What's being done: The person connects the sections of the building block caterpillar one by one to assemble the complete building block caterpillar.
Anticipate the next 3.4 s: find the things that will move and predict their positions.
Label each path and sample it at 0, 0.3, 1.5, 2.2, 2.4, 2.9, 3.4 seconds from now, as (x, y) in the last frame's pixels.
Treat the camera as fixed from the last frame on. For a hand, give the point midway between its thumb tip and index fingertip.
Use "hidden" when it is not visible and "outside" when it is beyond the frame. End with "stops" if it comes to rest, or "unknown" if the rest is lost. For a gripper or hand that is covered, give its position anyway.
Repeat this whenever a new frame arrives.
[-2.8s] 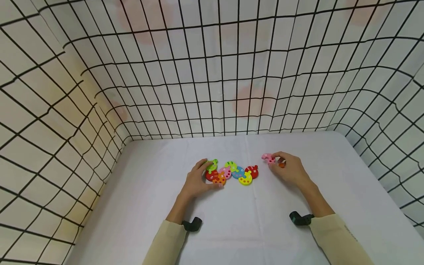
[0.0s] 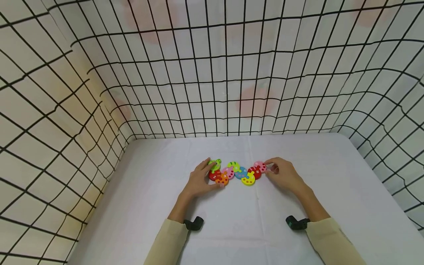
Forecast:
orange caterpillar tail block: (284, 167) (284, 167) (288, 171) (280, 172) (276, 171) (270, 172) (269, 174)
right hand: (268, 168) (276, 168) (287, 171) (280, 171) (277, 171) (270, 172) (269, 173)

